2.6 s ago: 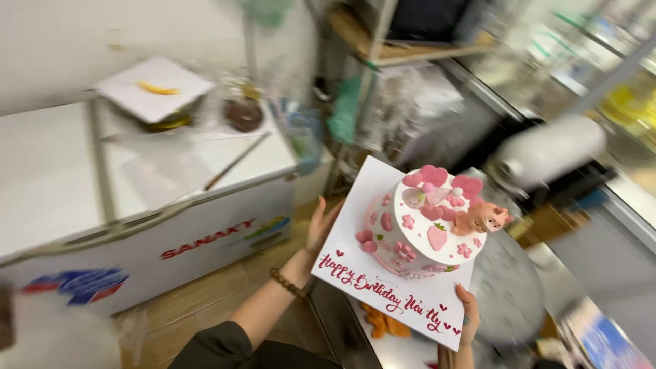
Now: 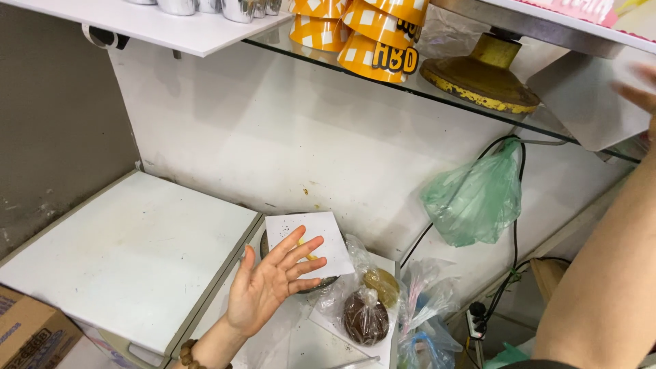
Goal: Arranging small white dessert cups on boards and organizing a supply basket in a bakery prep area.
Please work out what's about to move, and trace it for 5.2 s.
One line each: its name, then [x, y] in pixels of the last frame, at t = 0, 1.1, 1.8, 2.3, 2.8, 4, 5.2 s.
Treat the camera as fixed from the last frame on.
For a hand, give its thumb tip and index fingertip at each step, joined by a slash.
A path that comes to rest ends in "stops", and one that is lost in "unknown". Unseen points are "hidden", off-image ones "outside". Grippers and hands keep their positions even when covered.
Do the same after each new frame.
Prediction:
white board with dessert cups: [190, 18] [190, 18] [200, 23] [193, 72] [223, 191] hidden hidden
foil cup with white dessert: hidden hidden outside [51, 29] [86, 153] hidden hidden
foil cup with white dessert: hidden hidden outside [94, 40] [125, 167] hidden hidden
left hand: [249, 246]/[303, 230] [118, 291]/[194, 258] outside/[30, 274] outside/[57, 162] outside/[80, 55] outside outside
right hand: [590, 87]/[629, 43] [274, 161]/[283, 123] [171, 37]/[182, 24] [144, 126]/[161, 95] [115, 327]/[175, 251] unknown

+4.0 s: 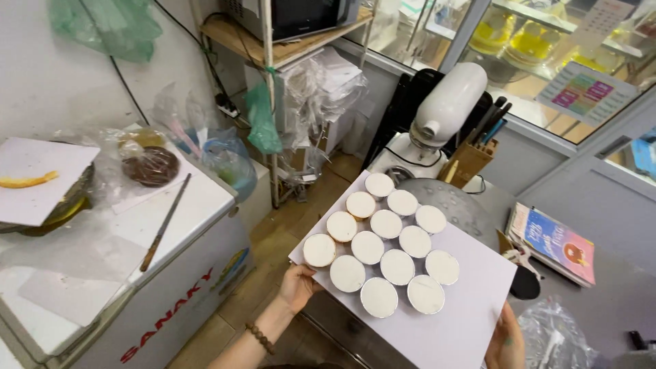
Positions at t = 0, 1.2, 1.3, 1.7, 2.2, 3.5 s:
white board with dessert cups: [410, 269] [454, 230] stops
foil cup with white dessert: [425, 294] [484, 250] stops
foil cup with white dessert: [442, 268] [492, 227] stops
left hand: [310, 268]/[325, 259] [390, 237]/[383, 182] [392, 238]/[386, 183] [393, 240]/[391, 185] [382, 235]/[384, 178] [387, 238]/[396, 197]
right hand: [507, 307]/[489, 290] [460, 273]/[498, 257] [464, 272]/[501, 253] [475, 277]/[495, 260] [489, 253]/[517, 219] [470, 276]/[498, 256]

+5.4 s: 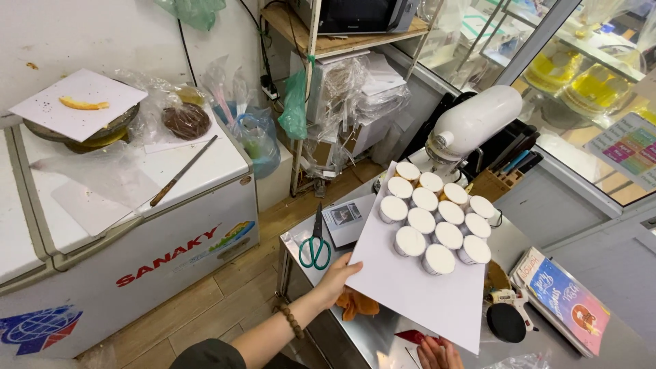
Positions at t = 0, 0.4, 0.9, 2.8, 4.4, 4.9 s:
white board with dessert cups: [426, 247] [426, 244] [425, 243] [413, 255] [378, 254] [379, 236]
foil cup with white dessert: [409, 242] [411, 235] [410, 235] [406, 281] [362, 258] [364, 240]
foil cup with white dessert: [439, 259] [435, 258] [434, 257] [431, 288] [397, 272] [398, 260]
left hand: [361, 263]/[364, 256] [345, 247]/[354, 244] [345, 251]/[354, 246] unknown
right hand: [434, 339]/[426, 335] [455, 340]/[445, 336] [456, 340]/[441, 330] [377, 355]/[379, 350] unknown

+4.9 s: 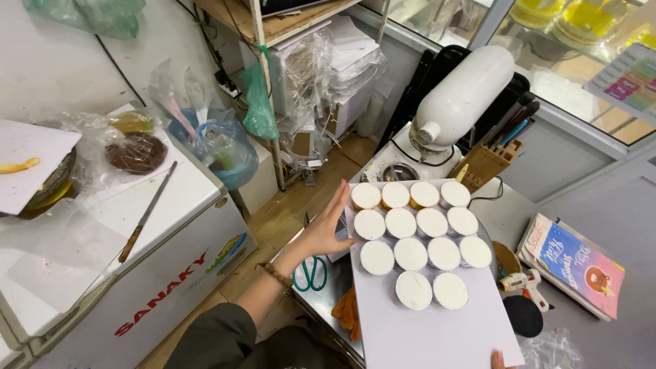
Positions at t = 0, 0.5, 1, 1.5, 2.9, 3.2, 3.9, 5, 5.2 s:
foil cup with white dessert: [413, 290] [417, 289] [417, 289] [417, 289] [417, 289] [417, 289] [417, 289] [404, 279] [402, 281]
foil cup with white dessert: [450, 291] [450, 292] [450, 292] [450, 292] [450, 292] [450, 292] [433, 289] stops
left hand: [355, 246]/[348, 189] [394, 344]/[411, 292] [420, 333]/[430, 272] [421, 256]/[425, 210] [421, 253]/[426, 261] [354, 308]/[356, 306] [383, 318]/[373, 314] [391, 307]/[383, 292] [391, 305]/[376, 298]

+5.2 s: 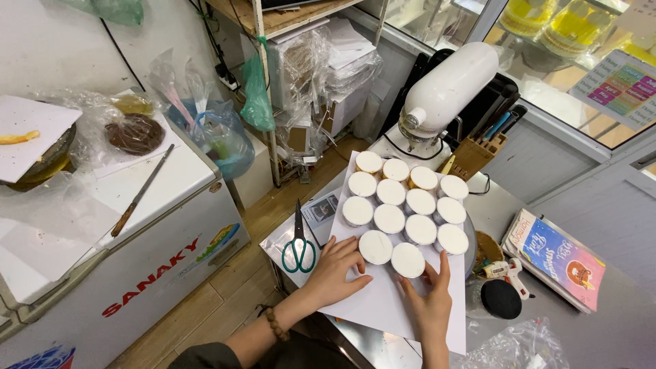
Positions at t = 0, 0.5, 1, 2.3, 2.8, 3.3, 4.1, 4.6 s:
white board with dessert cups: [398, 243] [398, 243] [398, 243] [404, 259] [401, 244] [399, 233] [390, 177] hidden
foil cup with white dessert: [375, 247] [365, 240] [361, 242] [375, 255] [381, 250] [385, 246] hidden hidden
foil cup with white dessert: [408, 259] [397, 252] [394, 254] [406, 267] [405, 259] [404, 254] hidden hidden
left hand: [369, 280]/[355, 274] [360, 273]/[351, 265] [355, 269]/[350, 258] [351, 270]/[342, 236] [252, 213]/[250, 198] [200, 196]/[206, 187] [235, 142]/[242, 137] [268, 91]/[267, 77]
right hand: [401, 278]/[448, 253] [395, 274]/[436, 246] [393, 279]/[431, 244] unknown

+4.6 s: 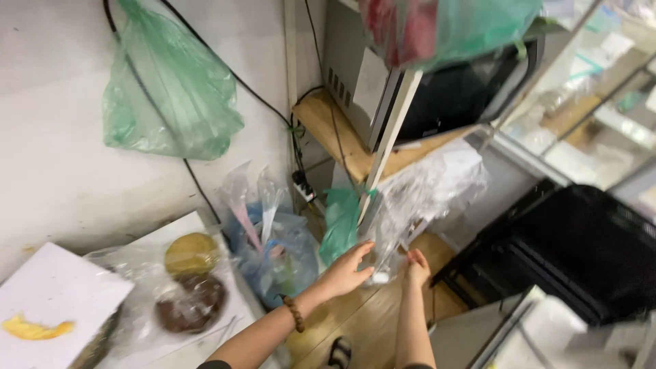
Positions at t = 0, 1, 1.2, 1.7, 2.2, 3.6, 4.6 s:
empty white cake board: hidden hidden hidden hidden hidden [434, 228] [440, 270]
left hand: [370, 270]/[370, 245] [391, 219]/[378, 190] [410, 226]/[380, 191] [395, 212]/[388, 196] [396, 220]/[390, 203] [418, 260]/[420, 243] [342, 347]/[356, 302]
right hand: [411, 259]/[414, 251] [385, 204]/[389, 188] [392, 210]/[393, 194] [403, 205]/[395, 197] [408, 213]/[402, 205] [468, 214]/[465, 209] [431, 321]/[442, 298]

